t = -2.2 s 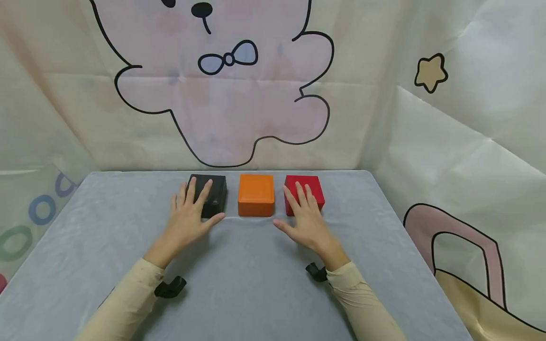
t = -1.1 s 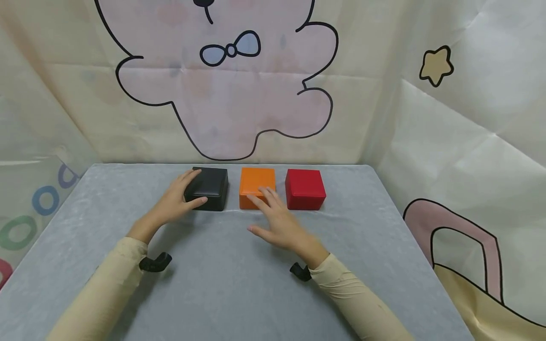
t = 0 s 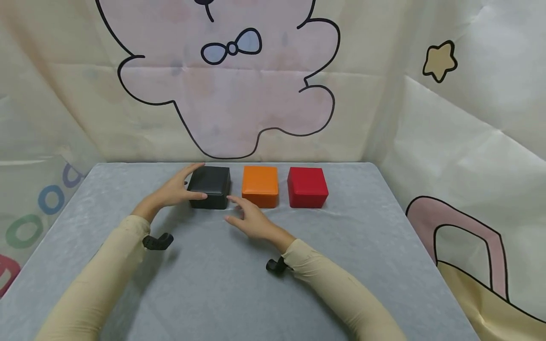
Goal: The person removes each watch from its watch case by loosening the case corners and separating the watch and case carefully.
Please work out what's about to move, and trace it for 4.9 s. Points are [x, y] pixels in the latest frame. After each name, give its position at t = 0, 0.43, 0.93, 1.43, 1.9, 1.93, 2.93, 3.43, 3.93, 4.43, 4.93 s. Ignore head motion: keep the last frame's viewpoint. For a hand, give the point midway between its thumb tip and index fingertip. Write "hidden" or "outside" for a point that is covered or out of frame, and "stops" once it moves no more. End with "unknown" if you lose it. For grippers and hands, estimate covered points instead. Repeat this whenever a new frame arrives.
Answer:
right hand: [228, 207] [227, 202] [224, 197] stops

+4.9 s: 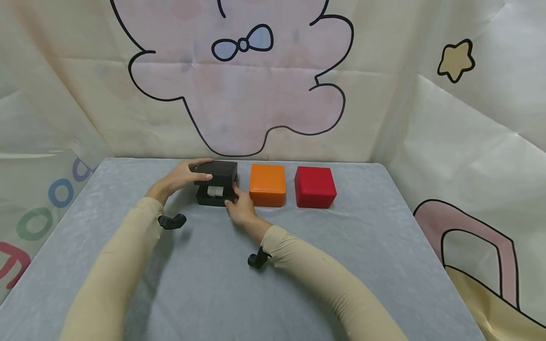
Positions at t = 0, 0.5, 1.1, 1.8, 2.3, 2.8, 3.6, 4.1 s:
left hand: [215, 167] [216, 162] [214, 156] [208, 146] [204, 149] [203, 152] [202, 169] [210, 181]

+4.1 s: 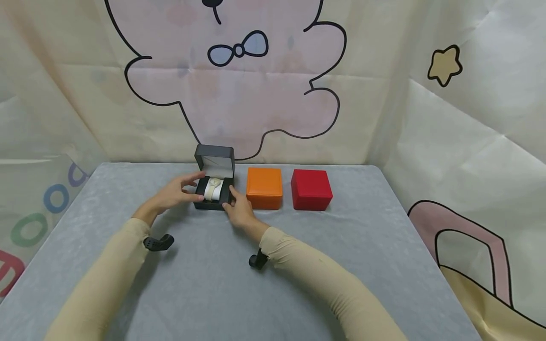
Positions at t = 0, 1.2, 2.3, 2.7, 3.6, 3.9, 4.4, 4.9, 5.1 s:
gold watch with cream strap: [214, 186] [215, 185] [213, 185] [214, 185] [213, 178] [210, 174] [208, 177] [211, 183] [214, 186]
left hand: [207, 184] [215, 186] [215, 189] [214, 186] [213, 180] [211, 178] [211, 181] [213, 187] [217, 191]

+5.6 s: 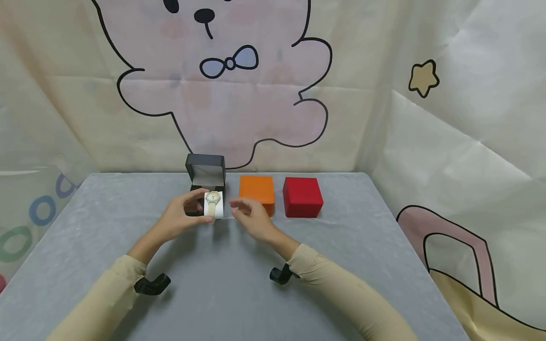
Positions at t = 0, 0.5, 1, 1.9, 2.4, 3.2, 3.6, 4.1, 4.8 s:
white watch cushion: [213, 205] [220, 210] [224, 216] [227, 221] stops
gold watch with cream strap: [212, 200] [219, 206] [223, 211] [226, 216] [228, 217] stops
left hand: [215, 206] [220, 211] [224, 215] [225, 220] [227, 221] stops
right hand: [233, 207] [236, 203] [228, 215] [225, 221] [224, 222] [225, 220] [227, 221] [226, 222] [228, 225]

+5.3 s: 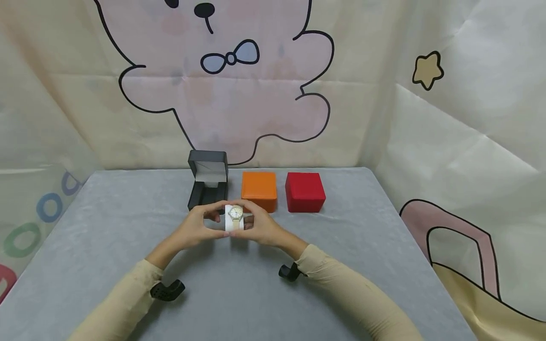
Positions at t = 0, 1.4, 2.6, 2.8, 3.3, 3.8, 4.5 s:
right hand: [232, 220] [232, 217] [234, 218] [234, 219] [233, 214] [236, 210] [238, 207]

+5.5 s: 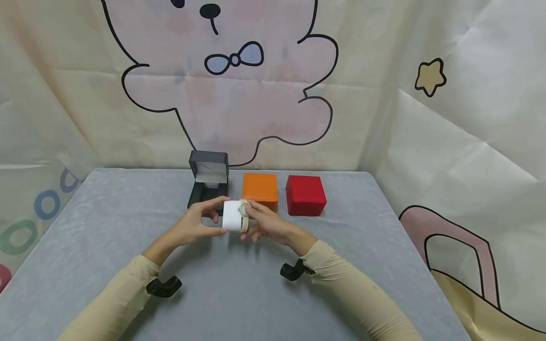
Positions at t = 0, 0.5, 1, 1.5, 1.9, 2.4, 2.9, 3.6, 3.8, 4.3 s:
white watch cushion: [232, 215] [232, 216] [232, 215] [229, 211] [228, 210] [225, 208] [224, 207] [218, 207] [215, 206] [209, 205]
gold watch with cream strap: [245, 214] [244, 214] [244, 214] [245, 222] [245, 220] [240, 221] [247, 212] [240, 218] [239, 220] [237, 224]
left hand: [232, 216] [233, 217] [231, 215] [229, 212] [227, 210] [224, 209] [223, 208] [217, 208] [214, 207] [208, 204]
right hand: [243, 205] [243, 205] [242, 205] [243, 204] [242, 208] [242, 209] [251, 207] [241, 213] [241, 215] [240, 219]

